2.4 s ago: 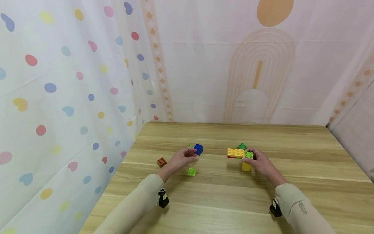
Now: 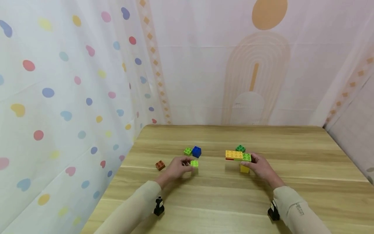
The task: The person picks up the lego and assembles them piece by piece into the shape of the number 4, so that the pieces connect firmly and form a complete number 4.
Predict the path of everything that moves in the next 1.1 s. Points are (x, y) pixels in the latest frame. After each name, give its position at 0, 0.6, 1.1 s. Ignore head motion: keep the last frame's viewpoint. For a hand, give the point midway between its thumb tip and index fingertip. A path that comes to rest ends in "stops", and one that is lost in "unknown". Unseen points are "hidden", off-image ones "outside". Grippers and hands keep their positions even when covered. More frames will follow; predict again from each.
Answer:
lime green flat lego piece: (195, 164) (207, 148) (228, 142)
left hand: (186, 163) (198, 149) (218, 144)

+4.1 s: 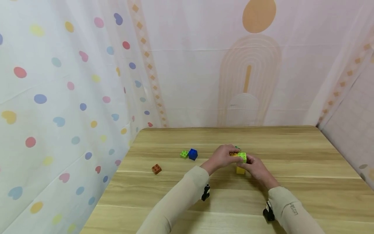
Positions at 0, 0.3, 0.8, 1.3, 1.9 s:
yellow and green lego assembly: (239, 162) (239, 162) (239, 163) (237, 162) (223, 161)
lime green flat lego piece: (242, 155) (242, 156) (242, 156) (241, 156) (226, 156)
left hand: (233, 156) (233, 156) (232, 157) (228, 157) (214, 156)

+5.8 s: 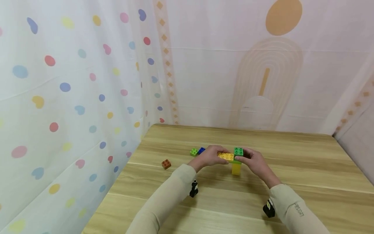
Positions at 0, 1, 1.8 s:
left hand: (220, 157) (218, 154) (192, 140)

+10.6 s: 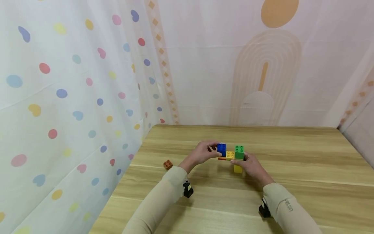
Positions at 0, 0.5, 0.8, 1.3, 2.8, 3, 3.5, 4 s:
left hand: (213, 150) (213, 150) (213, 150) (214, 151) (214, 153) (211, 153) (179, 155) (160, 159)

